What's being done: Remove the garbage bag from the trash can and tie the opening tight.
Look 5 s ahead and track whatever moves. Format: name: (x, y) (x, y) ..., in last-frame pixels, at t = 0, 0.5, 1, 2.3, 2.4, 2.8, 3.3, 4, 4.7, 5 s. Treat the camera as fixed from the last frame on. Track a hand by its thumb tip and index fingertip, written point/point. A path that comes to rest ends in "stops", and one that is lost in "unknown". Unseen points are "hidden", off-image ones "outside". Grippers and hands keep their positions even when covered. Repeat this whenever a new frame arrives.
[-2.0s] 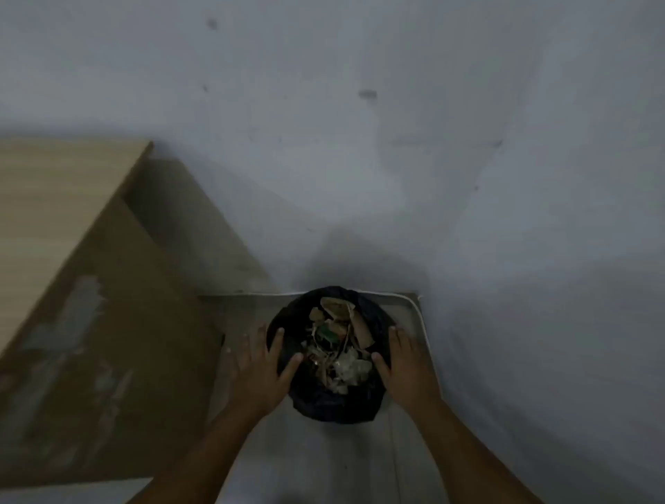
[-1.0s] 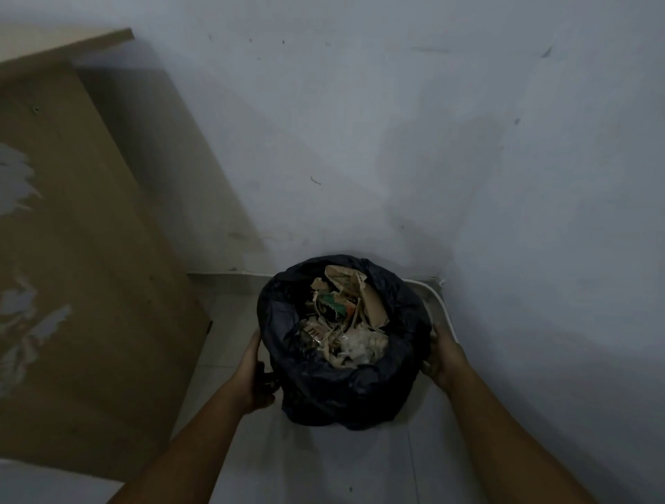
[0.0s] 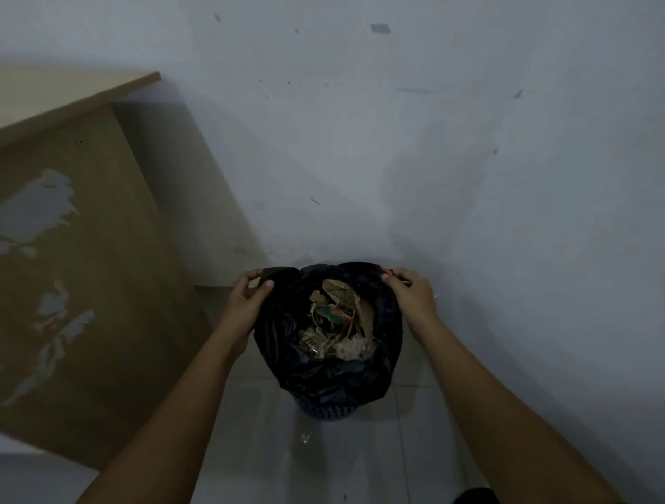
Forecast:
black garbage bag with red drawstring: (330, 335) (328, 325) (325, 331) (311, 300) (310, 290) (323, 301) (315, 307) (309, 311) (304, 315) (307, 308)
left hand: (270, 282)/(269, 277) (266, 267)/(261, 250) (283, 350)/(251, 363) (208, 208)/(204, 225) (202, 188)/(203, 202) (263, 172)/(278, 176) (318, 266)/(308, 240) (299, 222)/(286, 246) (301, 240)/(295, 242) (277, 199)/(279, 206)
right hand: (388, 277)/(385, 282) (367, 261)/(358, 265) (391, 275)/(397, 275) (388, 202)/(385, 187) (391, 177)/(389, 161) (296, 206)/(301, 200) (324, 220)/(315, 235) (311, 249)/(312, 237) (304, 234)/(297, 239) (302, 215)/(299, 215)

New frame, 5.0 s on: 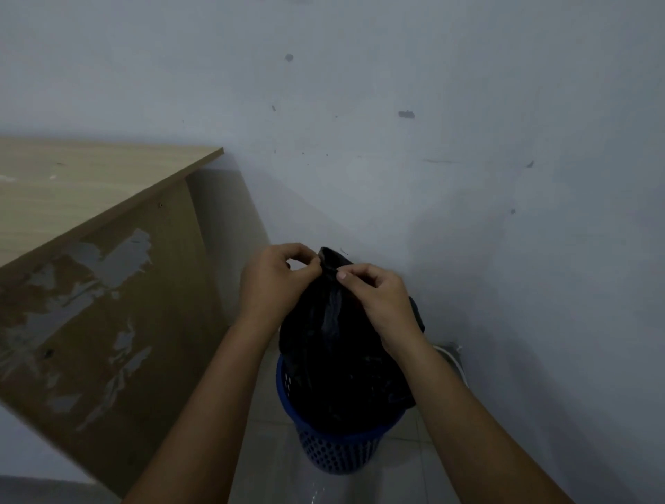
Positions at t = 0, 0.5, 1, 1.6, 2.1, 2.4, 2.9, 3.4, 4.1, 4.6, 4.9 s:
black garbage bag with red drawstring: (343, 355) (350, 337) (358, 345) (352, 362) (351, 364) (349, 364) (345, 371) (335, 375) (338, 376) (342, 384) (339, 383)
left hand: (320, 258)/(321, 264) (341, 165)/(345, 175) (374, 196)/(344, 165) (374, 283)/(369, 285) (384, 231)/(387, 234) (349, 226)/(364, 252) (341, 245)/(358, 267) (330, 284)/(334, 310) (314, 287)/(321, 300) (314, 299)/(317, 310) (337, 299)/(342, 322)
right hand: (340, 271)/(336, 270) (344, 189)/(343, 181) (373, 161)/(368, 164) (358, 109)/(361, 121) (339, 142)/(338, 139) (391, 199)/(408, 185) (335, 302)/(335, 294) (386, 283)/(376, 308) (371, 297)/(360, 303) (345, 306)/(348, 312) (347, 312)/(338, 327)

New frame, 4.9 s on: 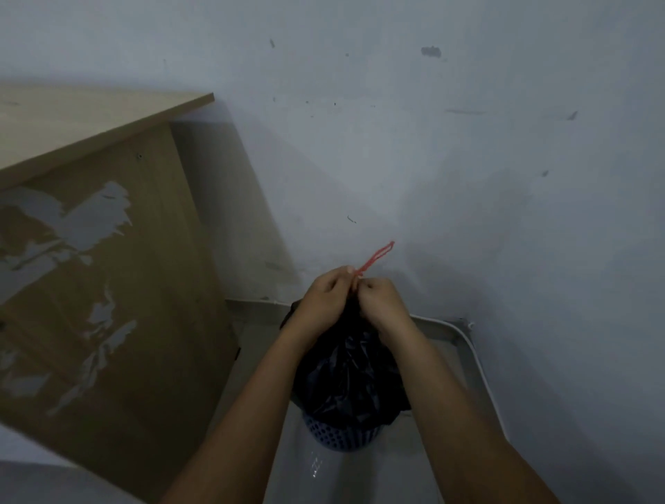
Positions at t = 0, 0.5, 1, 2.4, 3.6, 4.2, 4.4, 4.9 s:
black garbage bag with red drawstring: (349, 362) (346, 351) (349, 361) (346, 358) (354, 353) (356, 353) (354, 336) (352, 348)
left hand: (348, 268)/(353, 294) (349, 267)/(360, 285) (353, 269)/(352, 271) (354, 282)/(351, 284) (358, 272)/(356, 277) (355, 271)/(357, 273) (318, 259)/(316, 265) (313, 262)/(304, 288)
right hand: (357, 284)/(347, 300) (363, 262)/(349, 265) (353, 273)/(347, 281) (356, 276)/(373, 280) (356, 290)/(355, 289) (372, 262)/(362, 279) (419, 260)/(399, 269) (402, 264)/(402, 293)

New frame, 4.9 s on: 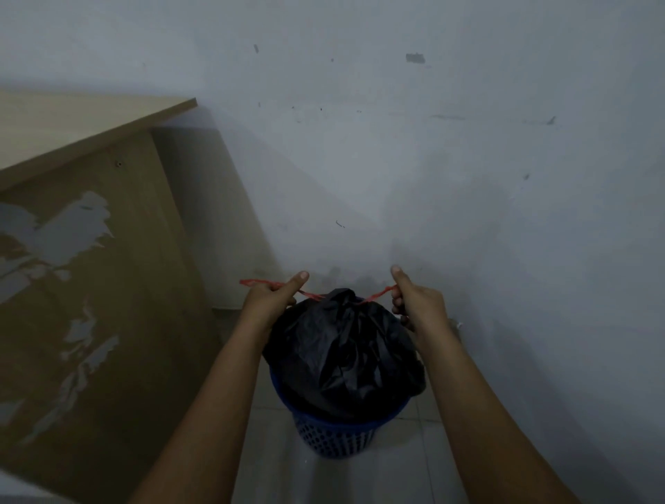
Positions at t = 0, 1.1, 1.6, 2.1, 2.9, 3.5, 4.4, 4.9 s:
left hand: (303, 269)/(295, 296) (345, 331)/(333, 306) (329, 294)/(328, 285) (335, 280)/(330, 293) (302, 274)/(293, 298) (345, 262)/(329, 272) (338, 262)/(346, 283) (346, 280)/(358, 278)
right hand: (392, 268)/(393, 297) (356, 312)/(362, 310) (351, 276)/(367, 292) (359, 278)/(359, 280) (341, 296)/(354, 297) (353, 262)/(362, 279) (359, 277)/(346, 281) (362, 284)/(359, 282)

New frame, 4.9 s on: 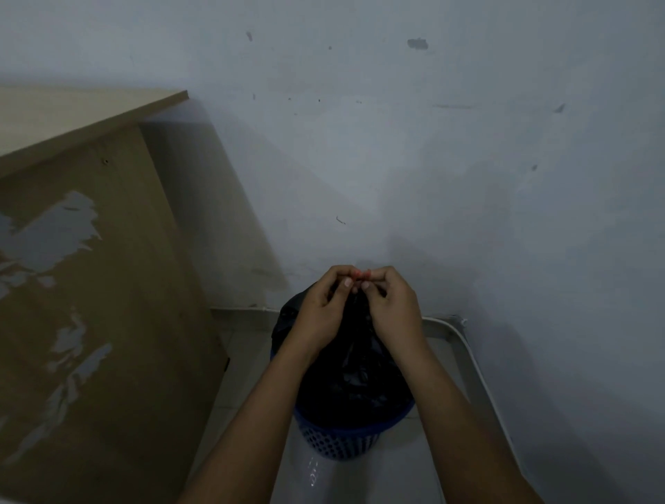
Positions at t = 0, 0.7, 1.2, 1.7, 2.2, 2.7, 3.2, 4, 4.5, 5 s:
left hand: (349, 279)/(361, 277) (356, 281)/(348, 268) (360, 278)/(358, 267) (358, 285)/(354, 289) (364, 289)/(361, 289) (361, 284)/(359, 284) (361, 277)/(355, 283) (357, 274)/(358, 281) (358, 275)/(357, 282) (349, 277)/(352, 281)
right hand: (365, 283)/(362, 281) (369, 278)/(366, 272) (365, 276)/(363, 271) (363, 292)/(359, 277) (373, 283)/(368, 287) (370, 285)/(367, 281) (370, 292)/(365, 277) (362, 293)/(350, 295) (359, 283)/(356, 292) (366, 286)/(365, 288)

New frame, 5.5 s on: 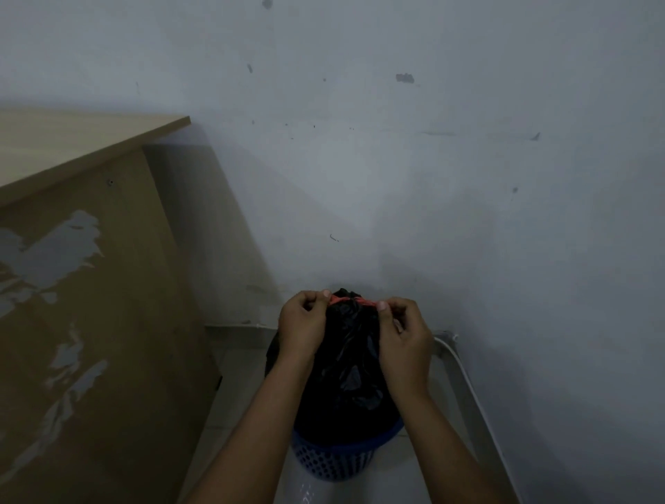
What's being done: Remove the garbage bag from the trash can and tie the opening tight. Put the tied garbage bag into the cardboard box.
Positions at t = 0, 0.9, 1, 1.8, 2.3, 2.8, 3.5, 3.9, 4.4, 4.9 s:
black garbage bag with red drawstring: (346, 376) (342, 367) (347, 372) (342, 369) (350, 364) (350, 349) (366, 320) (377, 289) (406, 224) outside
left hand: (324, 289)/(328, 300) (341, 326)/(347, 312) (353, 336)/(359, 315) (274, 354)/(269, 338) (282, 355)/(270, 341) (273, 359)/(274, 348) (277, 359)/(275, 350) (279, 363)/(277, 350) (283, 298)/(273, 316) outside
right hand: (383, 304)/(381, 308) (360, 288)/(353, 291) (355, 290)/(353, 305) (357, 281)/(364, 284) (367, 262)/(373, 266) (360, 230)/(366, 235) (372, 188)/(389, 169) (389, 89)/(408, 81) outside outside

